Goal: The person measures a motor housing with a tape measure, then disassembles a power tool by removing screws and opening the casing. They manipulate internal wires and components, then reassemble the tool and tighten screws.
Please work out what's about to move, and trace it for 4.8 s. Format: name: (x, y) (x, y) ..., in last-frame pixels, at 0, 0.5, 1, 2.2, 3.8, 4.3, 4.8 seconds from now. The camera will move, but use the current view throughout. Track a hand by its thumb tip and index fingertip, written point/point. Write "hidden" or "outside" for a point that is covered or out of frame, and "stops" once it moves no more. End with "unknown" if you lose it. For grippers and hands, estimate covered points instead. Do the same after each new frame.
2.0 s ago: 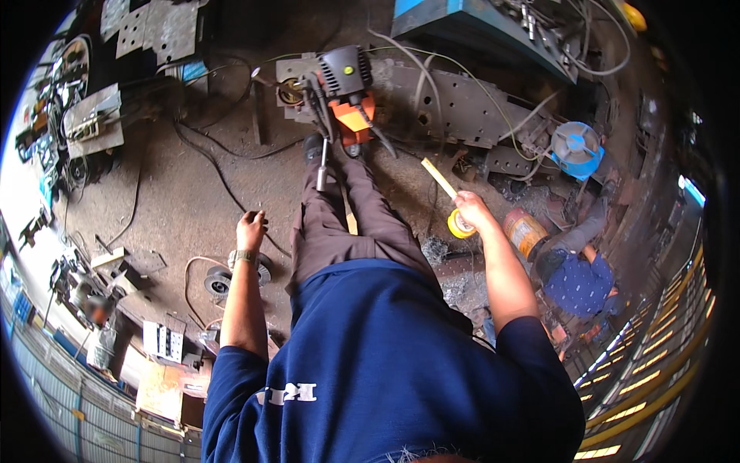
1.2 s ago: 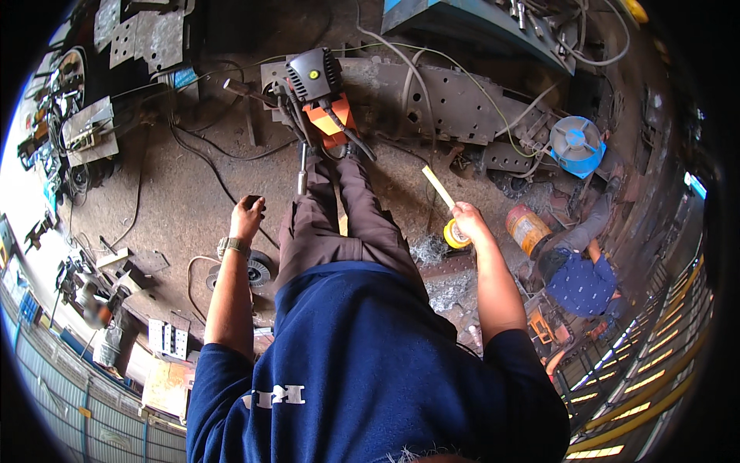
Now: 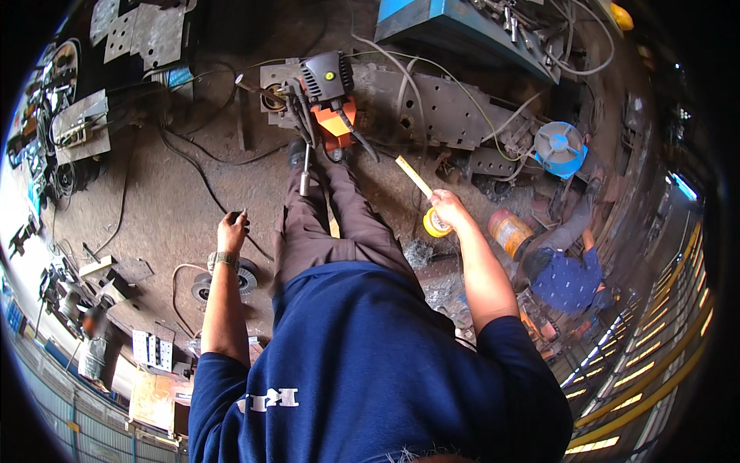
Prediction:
yellow tape measure: (437, 220) (440, 232) (463, 227) (328, 234) (51, 206) (19, 236) (38, 270)
left hand: (244, 212)/(246, 216) (250, 206)/(251, 208) (241, 237)/(242, 238) (226, 344)/(230, 343) (61, 310)/(62, 308) (59, 294)/(61, 292) (18, 257)/(19, 255)
right hand: (429, 196)/(432, 194) (435, 207)/(434, 211) (458, 206)/(456, 205) (313, 229)/(322, 222) (48, 207)/(52, 202) (14, 231)/(17, 226) (32, 258)/(37, 255)

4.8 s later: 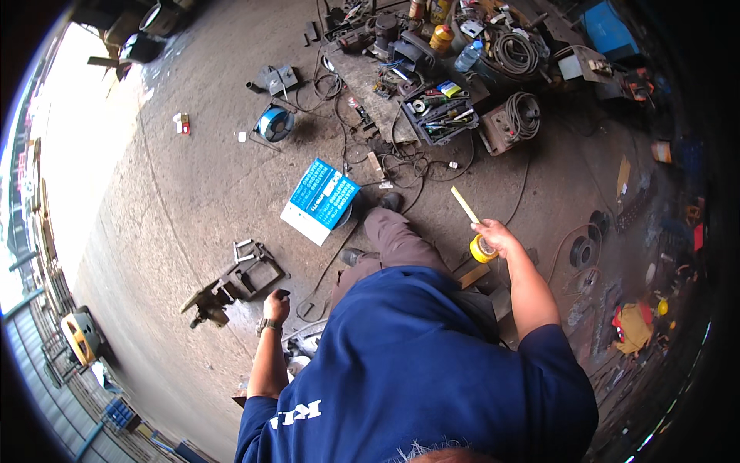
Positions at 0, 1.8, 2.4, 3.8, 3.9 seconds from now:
yellow tape measure: (482, 248) (394, 183) (400, 198) (427, 144) (435, 138)
left hand: (286, 294)/(289, 290) (358, 163)/(366, 154) (358, 120)/(356, 117) (363, 142)/(369, 140) (366, 140)/(372, 138)
right hand: (473, 223)/(475, 223) (386, 171)/(400, 175) (394, 186)/(402, 200) (415, 150)/(438, 142) (422, 145)/(443, 136)

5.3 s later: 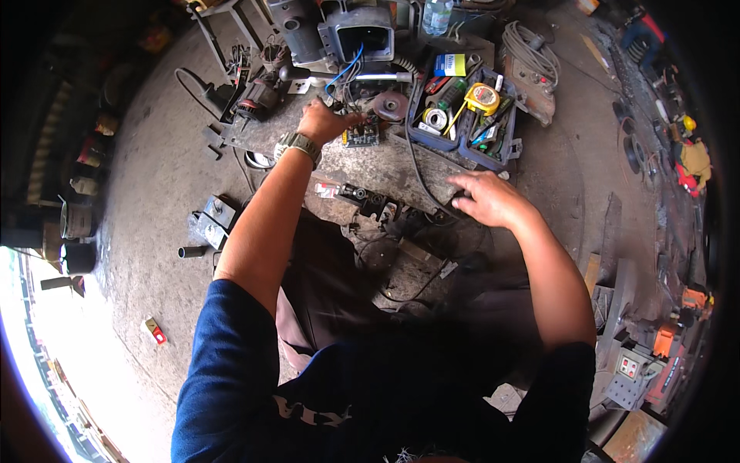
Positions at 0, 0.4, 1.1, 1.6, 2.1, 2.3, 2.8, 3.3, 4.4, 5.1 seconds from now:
circuit board with wires: (361, 133) (364, 136) (375, 130) (394, 117) (393, 115) (400, 98) (449, 86) (474, 86) hidden hidden
left hand: (358, 118)/(324, 103) (357, 106)/(331, 94) (358, 93)/(348, 96) (362, 67)/(368, 71) (354, 66)/(363, 67) (354, 65)/(360, 65) (382, 74)/(369, 61) (447, 72)/(419, 51) (443, 144)/(438, 132) (333, 49)/(308, 27)
right hand: (456, 202)/(448, 177) (446, 211)/(437, 190) (489, 200)/(486, 178) (520, 207)/(520, 186) (459, 193)/(461, 154) (421, 162)/(437, 111) (438, 109)/(441, 85) (494, 87)/(492, 70) (406, 80)/(409, 56) (385, 91)/(403, 85)

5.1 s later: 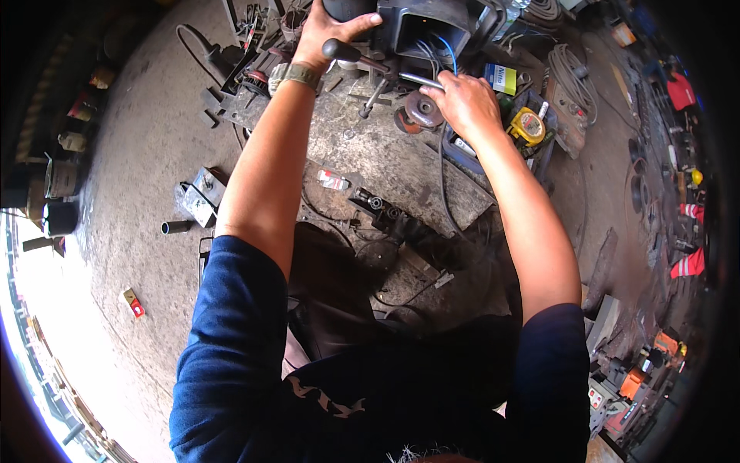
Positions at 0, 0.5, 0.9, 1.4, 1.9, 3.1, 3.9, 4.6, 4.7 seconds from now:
grey magnetic drill with feed handles: (399, 23) (389, 23) (395, 24) (395, 24) (391, 25) (385, 38) (380, 51) stops
left hand: (373, 28)/outside (325, 35)/(312, 31) (358, 104)/(354, 87) (331, 105)/(318, 94) (321, 91)/(321, 76) (360, 43)/(333, 30) (339, 98)/(311, 90) (360, 123)/(362, 112) (373, 128)/(372, 116)
right hand: (423, 89)/(443, 86) (426, 88)/(447, 85) (426, 90)/(447, 88) (427, 89)/(447, 86) (428, 91)/(448, 88) (421, 103)/(448, 104) (441, 122)/(446, 107) (452, 125)/(472, 97) (440, 130)/(475, 97)

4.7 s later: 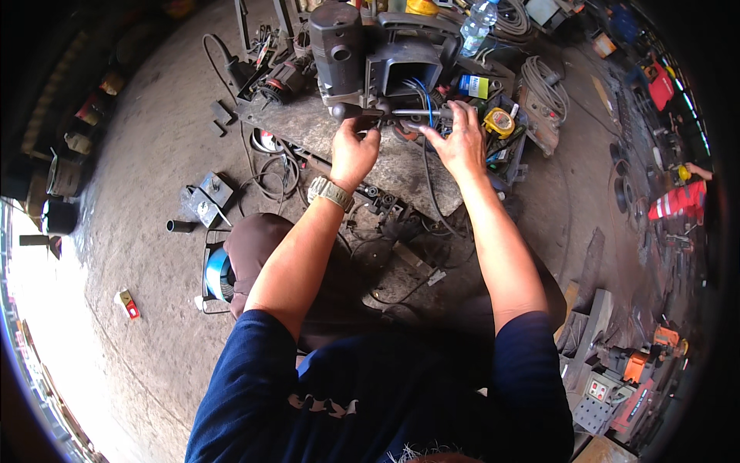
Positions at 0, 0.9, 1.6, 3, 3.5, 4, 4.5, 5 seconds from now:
grey magnetic drill with feed handles: (379, 63) (379, 62) (382, 64) (379, 62) (377, 62) (378, 60) (381, 55) (367, 53)
left hand: (370, 126)/(369, 117) (375, 111)/(376, 110) (358, 113)/(368, 115) (365, 120)/(368, 119) (298, 96)/(308, 102) (358, 69)/(368, 91) (358, 51)/(370, 80) (375, 61)/(371, 87)
right hand: (425, 126)/(451, 99) (455, 117)/(454, 102) (442, 106)/(451, 91) (445, 111)/(449, 102) (443, 113)/(447, 104) (436, 124)/(444, 110) (418, 135)/(441, 105) (430, 133)/(434, 111)

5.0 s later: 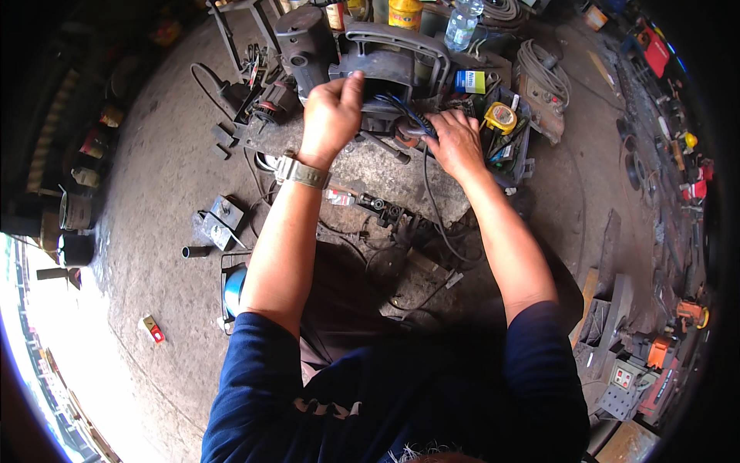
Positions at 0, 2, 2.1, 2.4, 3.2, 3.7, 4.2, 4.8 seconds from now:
grey magnetic drill with feed handles: (353, 65) (353, 73) (349, 72) (340, 54) (354, 63) (351, 64) (356, 60) (349, 67)
left hand: (359, 75)/(360, 101) (409, 133)/(409, 116) (421, 150)/(425, 135) (413, 166)/(417, 157) (328, 102)/(331, 88) (427, 147)/(429, 132) (408, 172)/(410, 161) (405, 142)/(407, 136)
right hand: (429, 138)/(431, 115) (413, 172)/(409, 164) (437, 148)/(435, 146) (329, 106)/(331, 83) (416, 167)/(422, 165) (442, 115)/(446, 116) (344, 120)/(349, 108) (375, 113)/(377, 110)

